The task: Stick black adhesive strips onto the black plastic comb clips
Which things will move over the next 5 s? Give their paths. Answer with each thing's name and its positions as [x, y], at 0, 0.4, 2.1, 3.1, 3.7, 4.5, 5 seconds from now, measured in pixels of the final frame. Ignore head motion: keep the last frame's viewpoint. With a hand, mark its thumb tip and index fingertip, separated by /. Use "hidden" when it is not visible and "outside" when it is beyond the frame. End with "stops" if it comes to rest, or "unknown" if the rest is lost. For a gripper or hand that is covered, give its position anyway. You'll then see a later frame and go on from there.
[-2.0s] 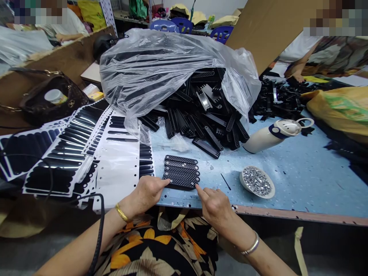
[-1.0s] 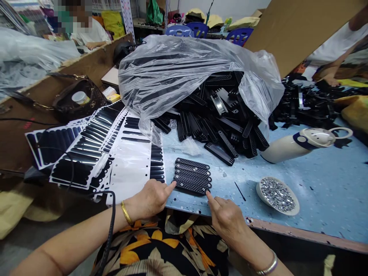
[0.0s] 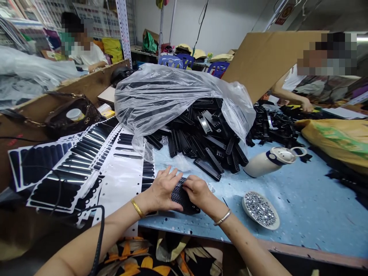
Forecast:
white backing sheet with black strips: [123, 181] [123, 181] [123, 181] [123, 181] [119, 194] [116, 231] [115, 249]
black adhesive strip: hidden hidden hidden hidden hidden [120, 201] [134, 199]
left hand: [183, 210]/[184, 177] [178, 213]/[182, 179] [175, 191]/[173, 171] [131, 197]/[133, 187] [103, 189]/[106, 198] [115, 202]/[112, 209] [126, 210]/[127, 215]

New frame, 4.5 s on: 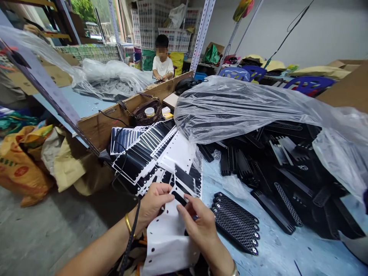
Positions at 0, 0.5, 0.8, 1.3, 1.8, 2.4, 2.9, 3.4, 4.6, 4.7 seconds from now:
white backing sheet with black strips: [170, 222] [169, 239] [174, 227] [181, 165] [177, 168] stops
black adhesive strip: [179, 198] [191, 203] [198, 206] [255, 217] [243, 247] [238, 255] [239, 264] [242, 240] [227, 232] [227, 232]
left hand: [179, 197]/[173, 202] [190, 211]/[186, 215] [181, 193]/[175, 196] [163, 146]/[160, 149] [208, 200]/[199, 201] [226, 242]/[213, 240] [227, 246]/[216, 240] [209, 223]/[210, 217] [213, 225]/[216, 221] [213, 225]/[216, 221]
right hand: [183, 204]/[183, 198] [187, 212]/[183, 221] [210, 205]/[206, 214] [280, 242]/[269, 228] [265, 268]/[261, 263] outside outside/[249, 275] [263, 260]/[258, 255] [246, 247]/[238, 243] [246, 247]/[237, 244]

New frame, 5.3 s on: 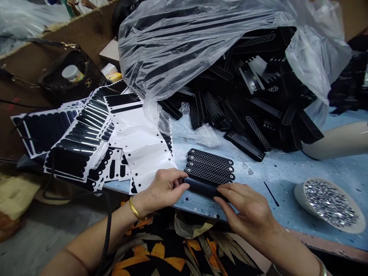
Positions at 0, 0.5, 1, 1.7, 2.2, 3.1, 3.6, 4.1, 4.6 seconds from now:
white backing sheet with black strips: [138, 141] [138, 141] [138, 141] [138, 141] [138, 141] [138, 141] [138, 141] [137, 164] [119, 186]
black adhesive strip: [202, 186] [204, 185] [207, 186] [208, 187] [212, 192] [211, 196] stops
black plastic comb clip: [204, 190] [204, 190] [206, 189] [207, 190] [211, 194] [210, 197] [208, 193] [209, 194] [209, 196]
left hand: [188, 184]/[191, 179] [186, 178]/[190, 182] [187, 177]/[189, 182] [188, 178]/[190, 182] [187, 178]/[188, 182] [217, 237]/[243, 226] [159, 181]/[161, 162] [125, 182]/[136, 180] [94, 188]/[126, 186]
right hand: [221, 193]/[214, 193] [220, 193]/[214, 192] [223, 197]/[213, 189] [223, 199]/[215, 186] [253, 210]/[249, 205] [236, 192]/[233, 207] [234, 193]/[235, 207] [154, 201]/[146, 186] [151, 207]/[126, 205]

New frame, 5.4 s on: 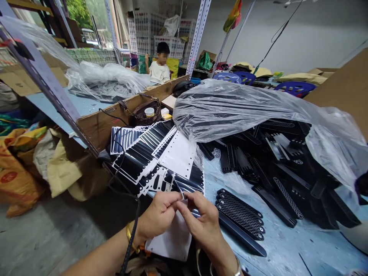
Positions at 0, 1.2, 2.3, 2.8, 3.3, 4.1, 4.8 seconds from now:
white backing sheet with black strips: [171, 226] [171, 156] [182, 169] stops
black adhesive strip: hidden [273, 253] [256, 250] [273, 253] [247, 237] [246, 232] [241, 225]
left hand: [181, 204]/[178, 216] [162, 149]/[162, 135] [244, 231]/[230, 234] [224, 214]/[219, 212] [218, 222]/[219, 220] [218, 212]/[221, 209] [219, 213]/[222, 214]
right hand: [180, 199]/[179, 195] outside/[302, 274] outside/[276, 262] [293, 274]/[285, 267] [269, 259]/[264, 252] [270, 247]/[264, 243] [262, 237]/[255, 234]

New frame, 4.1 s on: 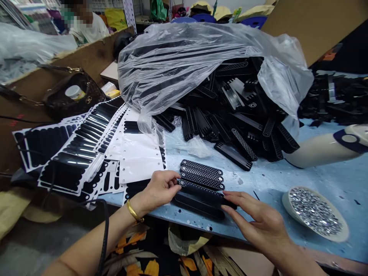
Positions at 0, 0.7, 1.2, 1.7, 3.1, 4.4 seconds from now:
black adhesive strip: [206, 195] [200, 191] stops
left hand: [179, 186]/[183, 180] [179, 187]/[183, 186] [180, 187]/[183, 186] [180, 187]/[183, 186] [180, 187]/[183, 186] [181, 180]/[181, 188]
right hand: [226, 202]/[222, 199] [219, 196]/[213, 195] [217, 196]/[212, 196] [216, 195]/[211, 197] [218, 197]/[213, 196] [216, 198]/[214, 198]

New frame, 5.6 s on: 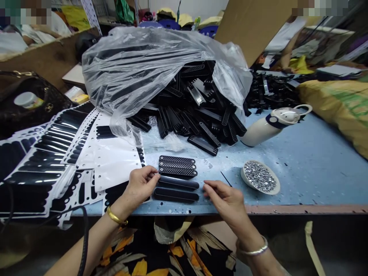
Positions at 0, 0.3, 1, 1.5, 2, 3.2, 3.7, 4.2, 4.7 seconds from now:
white backing sheet with black strips: [116, 159] [116, 159] [116, 159] [116, 159] [116, 159] [116, 159] [116, 159] [113, 153] [116, 177]
black adhesive strip: [178, 182] [177, 182] [173, 178] [179, 181] [183, 182] [174, 187] [173, 193] stops
black plastic comb clip: [178, 185] [177, 184] [173, 180] [179, 182] [183, 183] [174, 189] [174, 196] stops
left hand: [158, 175]/[160, 177] [184, 209]/[193, 213] [185, 211]/[187, 208] [178, 177]/[176, 180] [184, 181]/[176, 182] [169, 177]/[161, 186] [127, 179]/[133, 174] [106, 166]/[106, 160] [100, 202]/[96, 188]
right hand: [205, 184]/[203, 184] [192, 182]/[193, 184] [187, 176]/[191, 183] [189, 176]/[191, 189] [188, 179]/[186, 186] [184, 177]/[183, 187] [214, 174]/[208, 177] [137, 189]/[139, 195] [142, 177]/[127, 176]

